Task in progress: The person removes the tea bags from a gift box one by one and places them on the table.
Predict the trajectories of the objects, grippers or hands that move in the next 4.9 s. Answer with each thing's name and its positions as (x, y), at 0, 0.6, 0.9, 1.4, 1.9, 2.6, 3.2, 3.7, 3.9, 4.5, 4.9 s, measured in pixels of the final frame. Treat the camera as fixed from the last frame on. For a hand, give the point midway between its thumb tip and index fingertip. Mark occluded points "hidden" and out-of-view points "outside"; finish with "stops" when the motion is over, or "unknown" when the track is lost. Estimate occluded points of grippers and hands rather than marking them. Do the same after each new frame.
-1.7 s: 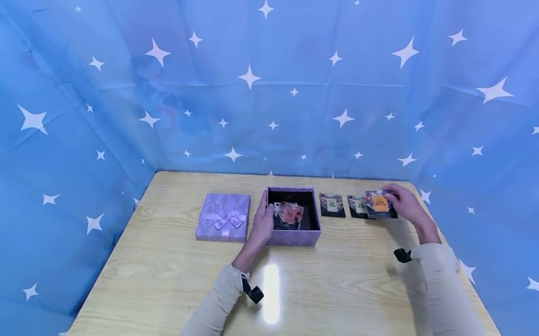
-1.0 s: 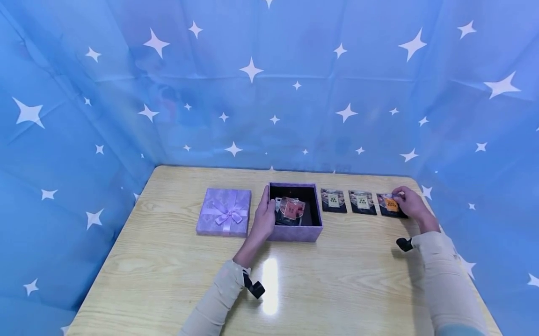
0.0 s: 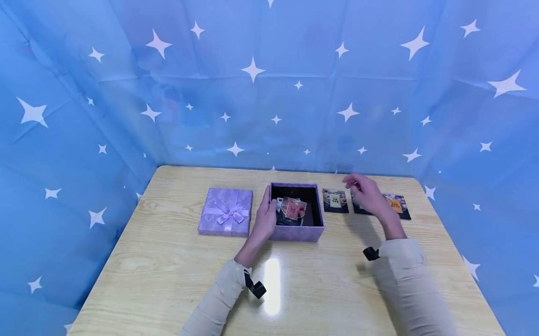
tea bag with white label: hidden hidden hidden hidden hidden hidden hidden (289, 206) (289, 205) (295, 195) (299, 196)
right hand: (354, 183) (301, 195) (294, 205) (296, 211) (295, 206) (297, 211) (293, 207) (293, 208) (294, 200) (302, 181) (304, 181)

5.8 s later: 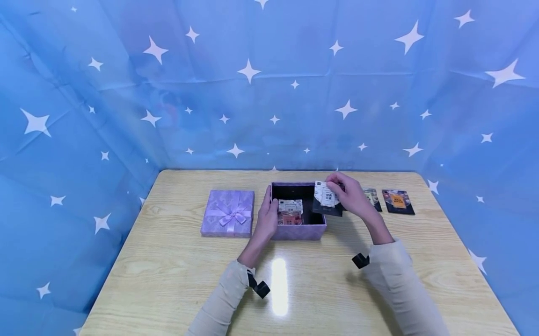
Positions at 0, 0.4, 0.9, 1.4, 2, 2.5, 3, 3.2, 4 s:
tea bag with white label: (328, 199) (337, 204) (347, 217) (343, 226) (341, 226) (336, 224) stops
right hand: (333, 184) (347, 190) (352, 204) (347, 214) (346, 215) (343, 203) (311, 195) (300, 203) (297, 212)

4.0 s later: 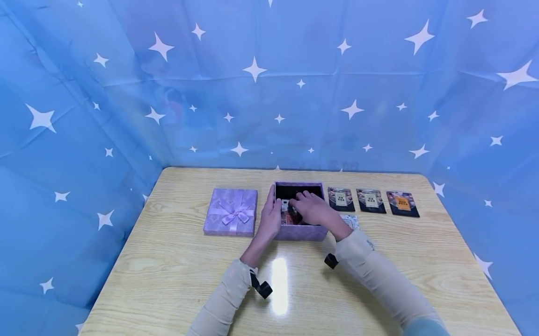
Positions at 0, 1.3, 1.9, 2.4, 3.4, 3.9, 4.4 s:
tea bag with red label: (291, 217) (289, 216) (290, 211) (292, 206) (321, 201) (344, 207) (375, 222)
right hand: (300, 212) (298, 208) (295, 213) (298, 200) (331, 191) (354, 196) (387, 210)

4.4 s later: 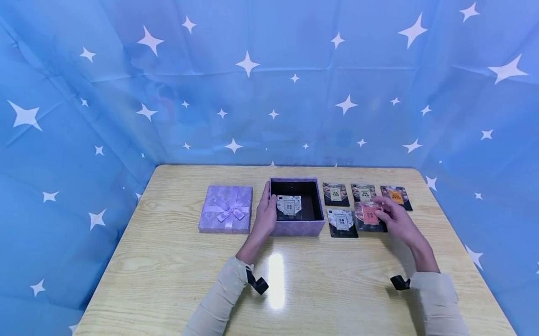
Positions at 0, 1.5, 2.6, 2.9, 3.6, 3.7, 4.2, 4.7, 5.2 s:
right hand: (381, 205) (389, 209) (300, 193) (290, 203) (297, 198) (297, 199) (294, 200) (290, 211) (290, 204)

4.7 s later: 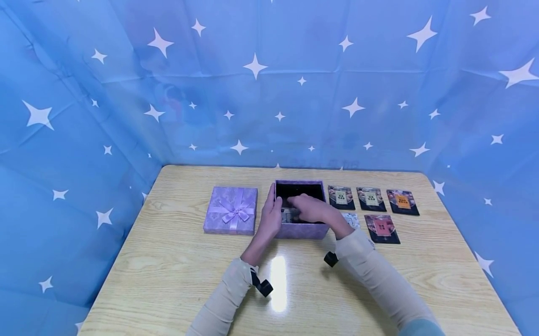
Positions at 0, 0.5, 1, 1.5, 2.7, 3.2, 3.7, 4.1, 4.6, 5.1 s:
tea bag with white label: (291, 215) (293, 210) (299, 205) (309, 198) (359, 202) (383, 211) (400, 223) (412, 230) (416, 233) (416, 233)
right hand: (295, 213) (295, 206) (304, 197) (317, 189) (373, 191) (397, 201) (416, 214) (426, 221) stops

